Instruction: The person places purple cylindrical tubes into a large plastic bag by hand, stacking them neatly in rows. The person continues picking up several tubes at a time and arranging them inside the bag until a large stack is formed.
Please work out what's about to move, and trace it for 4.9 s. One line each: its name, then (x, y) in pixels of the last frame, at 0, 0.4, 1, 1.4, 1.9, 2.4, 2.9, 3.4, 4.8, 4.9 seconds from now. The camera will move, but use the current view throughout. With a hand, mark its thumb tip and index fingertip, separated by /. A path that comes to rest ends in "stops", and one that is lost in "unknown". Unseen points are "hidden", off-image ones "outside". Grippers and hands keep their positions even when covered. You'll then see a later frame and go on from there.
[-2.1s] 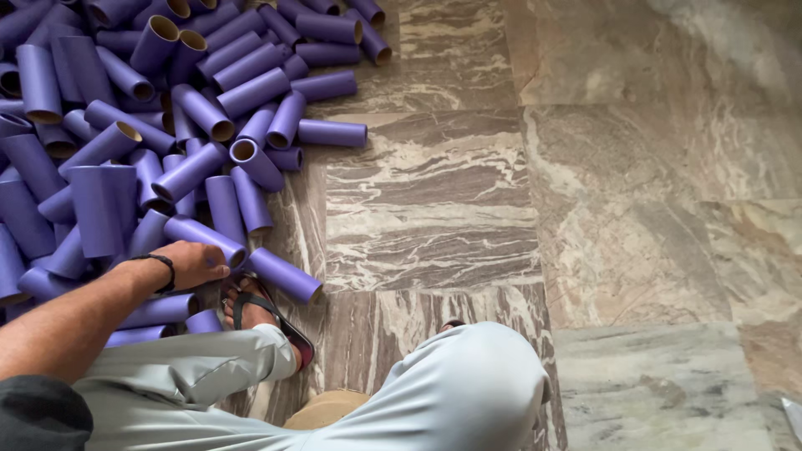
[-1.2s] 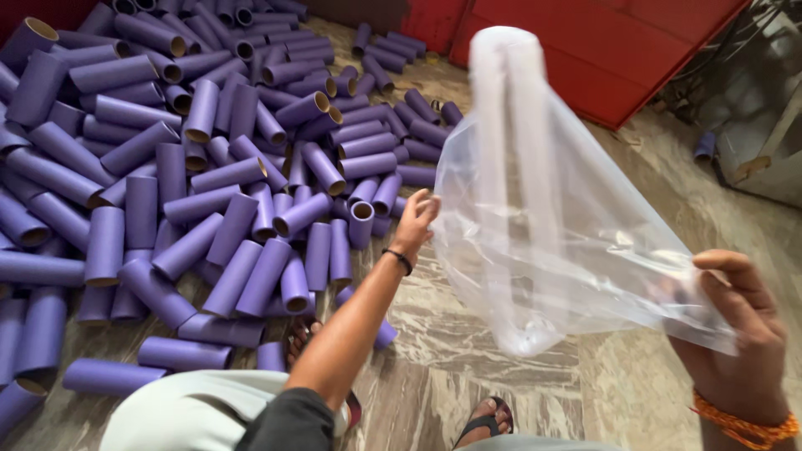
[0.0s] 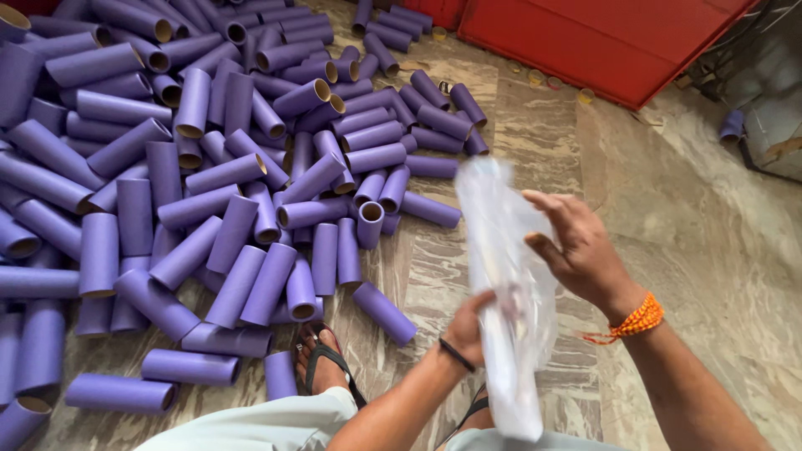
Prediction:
clear plastic bag: (508, 294) (487, 219) (511, 213) (478, 232) (506, 271) (504, 310) (513, 287) (494, 272) stops
bunch of purple tubes: hidden hidden hidden hidden hidden hidden hidden hidden (230, 291) (219, 303)
left hand: (493, 289)/(520, 289) (473, 233)/(489, 214) (266, 217)/(304, 131) (232, 159)/(241, 93) (362, 193)/(367, 179) (443, 234)/(431, 228) (484, 299)/(487, 284) (281, 326)/(274, 321) (212, 326)/(208, 315) (203, 330)/(205, 320)
right hand: (535, 239)/(537, 204) (484, 357)/(461, 357) (550, 153)/(555, 124) (615, 189)/(650, 157) (642, 250)/(702, 252) (580, 295)/(587, 306) (519, 244)/(524, 245) (414, 313)/(393, 296) (389, 271)/(384, 259) (382, 275)/(370, 272)

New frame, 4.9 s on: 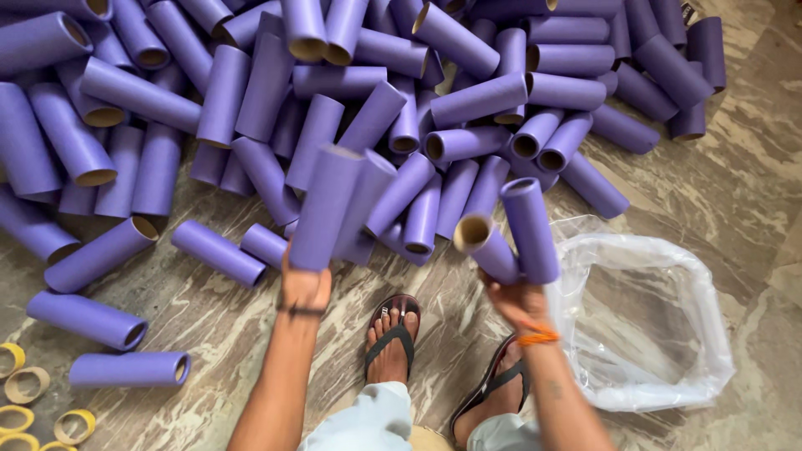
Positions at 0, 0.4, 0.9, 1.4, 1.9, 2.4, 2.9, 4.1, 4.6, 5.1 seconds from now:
clear plastic bag: (637, 318) (637, 318) (637, 318) (637, 318) (637, 318) (637, 318) (637, 318) (637, 318) (607, 324) (609, 325)
bunch of purple tubes: (338, 207) (388, 193) (309, 278) (270, 285) (250, 313) (306, 257) (358, 265) (640, 295) (599, 294) (599, 287)
bunch of purple tubes: (511, 236) (494, 229) (497, 250) (455, 244) (492, 212) (408, 219) (504, 256) (685, 362) (666, 365) (666, 355)
left hand: (315, 229)/(320, 217) (359, 218)/(364, 210) (297, 318)/(300, 306) (259, 320)/(262, 309) (204, 349)/(210, 330) (273, 261)/(277, 248) (363, 276)/(375, 277) (589, 337)/(615, 327) (600, 236)/(568, 234) (601, 244)/(565, 228)
right hand: (516, 267)/(500, 250) (495, 243)/(477, 230) (517, 278)/(505, 264) (482, 271)/(462, 256) (505, 235)/(495, 225) (427, 244)/(437, 223) (505, 279)/(496, 259) (637, 413)/(655, 403) (736, 394)/(700, 368) (729, 378)/(687, 367)

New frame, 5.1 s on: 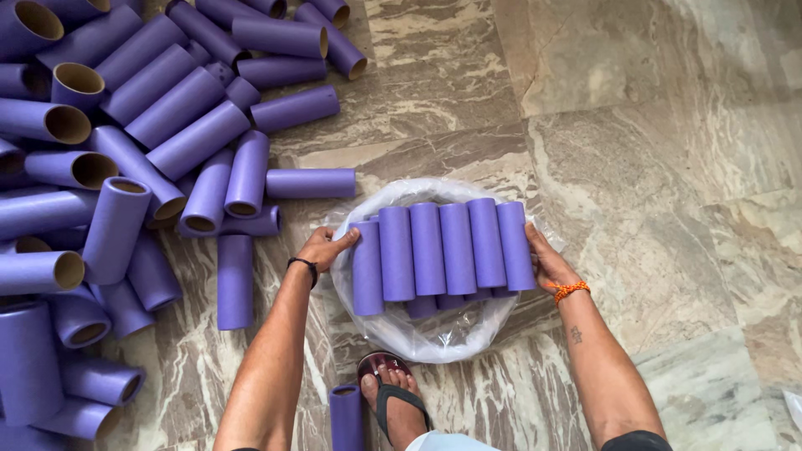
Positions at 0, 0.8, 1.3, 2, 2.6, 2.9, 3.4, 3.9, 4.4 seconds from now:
clear plastic bag: (436, 269) (432, 267) (422, 268) (427, 305) (454, 293) (446, 301) (455, 297) (451, 294) (437, 298)
bunch of purple tubes: (397, 257) (382, 263) (382, 263) (366, 286) (377, 283) (377, 284) (399, 277) (385, 279) (374, 273)
bunch of purple tubes: (487, 248) (460, 255) (460, 255) (453, 269) (482, 293) stops
left hand: (357, 233)/(336, 237) (350, 233)/(323, 221) (344, 235)/(325, 216) (311, 325)/(298, 304) (318, 282)/(305, 269) (327, 296)/(319, 274) (348, 289)/(338, 267) (347, 281)/(340, 255) (322, 282)/(319, 256)
right hand: (530, 225)/(518, 229) (509, 227)/(509, 216) (508, 224)/(512, 214) (540, 291)/(552, 278) (482, 300)/(491, 276) (353, 293)/(356, 257) (356, 287)/(356, 258) (380, 262)/(394, 234) (364, 284)/(372, 249)

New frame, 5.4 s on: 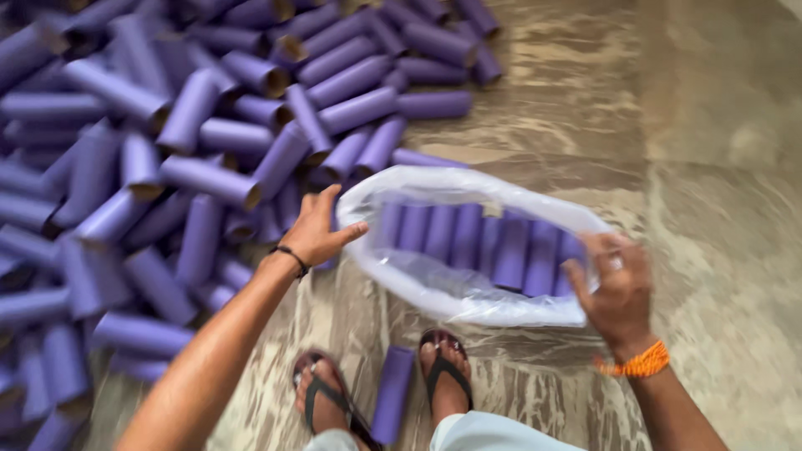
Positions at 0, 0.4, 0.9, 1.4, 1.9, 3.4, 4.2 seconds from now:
clear plastic bag: (476, 248) (276, 297) stops
bunch of purple tubes: (429, 232) (466, 238) stops
bunch of purple tubes: (533, 257) (350, 297) stops
bunch of purple tubes: hidden hidden outside (186, 378) (168, 429) (201, 305) (222, 311)
bunch of purple tubes: hidden hidden (308, 373) (134, 335) (225, 305) (267, 209) (262, 253)
left hand: (357, 228)/(333, 189) (200, 373)/(182, 350) outside (204, 403)/(209, 392) (167, 450)/(172, 433) (195, 341)/(199, 326) (223, 339)/(228, 329)
right hand: (561, 271)/(572, 243) (408, 365)/(368, 363) (280, 362)/(278, 349) (177, 357)/(144, 367) (225, 294)/(226, 288) (280, 221)/(272, 220) (271, 276)/(277, 262)

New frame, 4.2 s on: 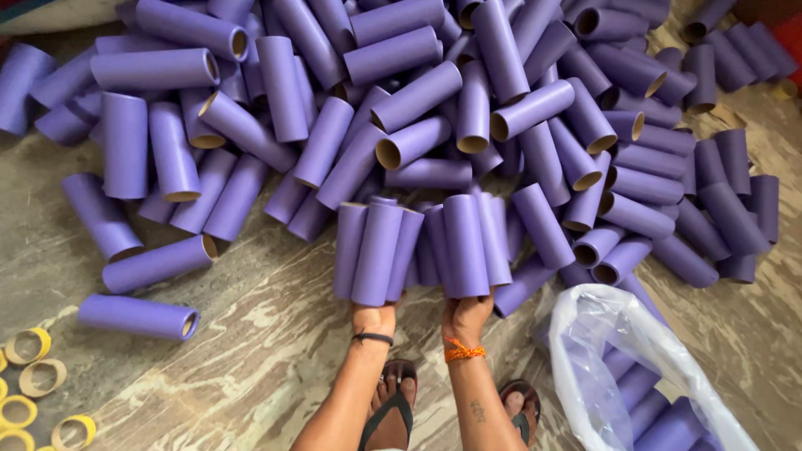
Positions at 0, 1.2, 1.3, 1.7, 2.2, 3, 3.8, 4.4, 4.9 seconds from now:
clear plastic bag: (639, 376) (639, 376) (639, 376) (639, 376) (639, 376) (740, 445) outside outside outside
bunch of purple tubes: (377, 252) (382, 306) (421, 315) (717, 379) (712, 395) (646, 369) (694, 397) (707, 416) (707, 416)
bunch of purple tubes: (466, 244) (505, 331) (556, 364) outside outside outside outside outside outside
left hand: (365, 278)/(366, 269) (387, 317)/(400, 306) (416, 326)/(432, 313) (714, 405)/(732, 397) outside/(685, 446) (696, 323)/(656, 302) (659, 350)/(654, 335) outside outside
right hand: (471, 277)/(479, 267) (499, 355)/(491, 340) (588, 402)/(580, 377) outside outside outside outside outside outside

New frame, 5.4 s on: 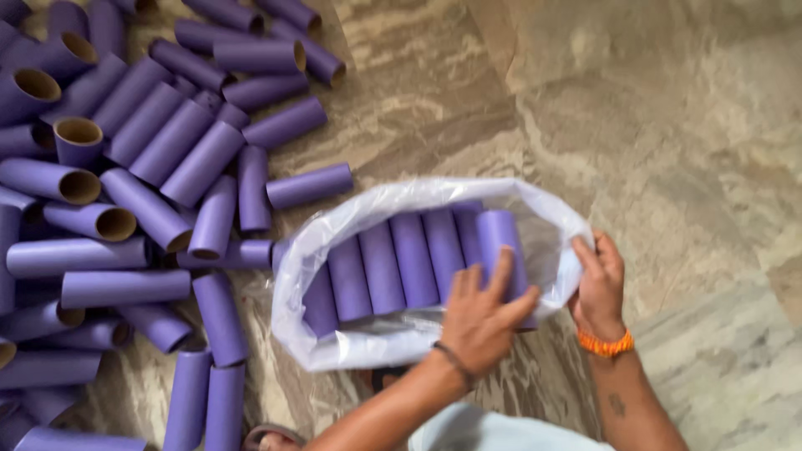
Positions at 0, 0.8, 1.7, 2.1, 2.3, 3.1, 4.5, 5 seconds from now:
clear plastic bag: (429, 273) (418, 276) (443, 235) (441, 227) stops
bunch of purple tubes: (474, 257) (464, 259) (479, 248) (477, 223) stops
bunch of purple tubes: hidden hidden hidden (233, 445) (233, 445) (233, 442) outside outside
bunch of purple tubes: hidden hidden hidden outside outside outside (197, 358) (123, 417)
left hand: (506, 308)/(526, 288) (310, 299)/(279, 274) (293, 295)/(286, 280) outside outside outside outside outside
right hand: (580, 243)/(577, 237) (517, 255)/(509, 228) (544, 221)/(554, 221) (332, 432)/(297, 410) outside (311, 425)/(294, 415) (288, 322)/(285, 324) (247, 351)/(248, 356)

